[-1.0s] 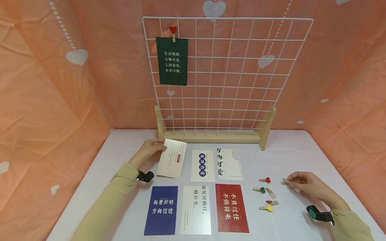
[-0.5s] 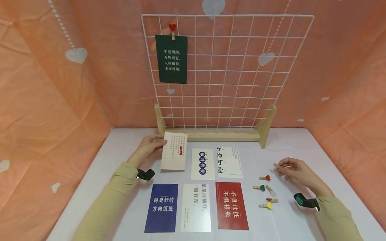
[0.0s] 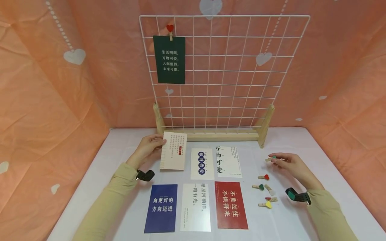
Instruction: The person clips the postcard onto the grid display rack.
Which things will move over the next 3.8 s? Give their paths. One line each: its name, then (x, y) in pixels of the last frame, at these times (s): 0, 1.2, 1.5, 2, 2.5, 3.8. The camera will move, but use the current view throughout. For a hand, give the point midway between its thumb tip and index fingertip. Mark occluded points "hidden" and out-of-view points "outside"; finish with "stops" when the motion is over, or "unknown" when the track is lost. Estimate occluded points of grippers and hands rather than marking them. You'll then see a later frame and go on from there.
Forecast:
cream postcard with red text: (174, 151) (177, 145) (178, 142) (181, 139) (184, 135) (192, 121)
wooden clip with teal heart: (271, 159) (259, 150) (254, 148) (249, 143) (248, 133) (238, 114)
left hand: (163, 140) (164, 135) (165, 132) (167, 128) (171, 126) (178, 110)
right hand: (269, 159) (259, 148) (255, 147) (249, 142) (248, 131) (238, 112)

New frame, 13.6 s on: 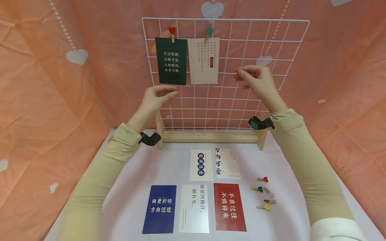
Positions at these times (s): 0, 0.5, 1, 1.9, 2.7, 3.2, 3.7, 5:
left hand: (174, 91) (172, 110) (173, 129) (180, 141) (186, 149) (190, 148) (190, 149) (191, 152)
right hand: (234, 71) (243, 96) (252, 117) (264, 149) (266, 165) (265, 170) (265, 172) (263, 179)

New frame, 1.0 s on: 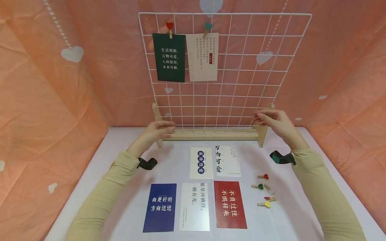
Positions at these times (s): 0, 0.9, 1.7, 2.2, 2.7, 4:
left hand: (172, 127) (180, 139) (186, 147) (189, 146) (189, 147) (190, 150)
right hand: (253, 115) (265, 146) (266, 162) (265, 168) (265, 170) (263, 176)

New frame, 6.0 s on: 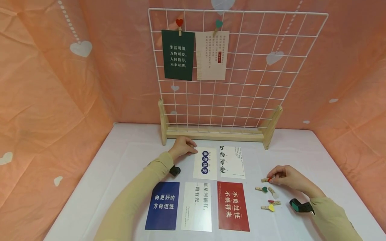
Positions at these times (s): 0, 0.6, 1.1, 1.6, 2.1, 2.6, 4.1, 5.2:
white postcard with blue circles: (206, 163) (205, 162) (205, 159) (203, 156) (202, 155) (202, 154) (204, 149) (214, 130)
wooden clip with red heart: (267, 179) (267, 179) (268, 175) (268, 170) (266, 168) (262, 166) (257, 158) (259, 134)
left hand: (195, 150) (194, 150) (192, 147) (191, 145) (190, 144) (189, 144) (191, 138) (201, 118)
right hand: (267, 179) (268, 181) (269, 176) (268, 171) (266, 168) (261, 165) (257, 159) (258, 132)

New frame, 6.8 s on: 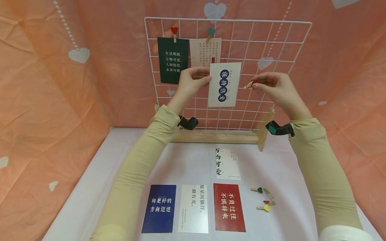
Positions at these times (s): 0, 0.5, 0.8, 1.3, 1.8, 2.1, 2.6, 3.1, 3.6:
white postcard with blue circles: (224, 85) (230, 78) (232, 76) (235, 69) (237, 65) stops
wooden clip with red heart: (250, 85) (251, 69) (251, 58) (255, 43) (253, 37) (252, 36) (249, 37) stops
left hand: (208, 73) (215, 66) (217, 63) (219, 57) (222, 53) (223, 52) stops
right hand: (250, 83) (252, 66) (252, 54) (256, 39) (255, 33) (253, 32) (250, 33) stops

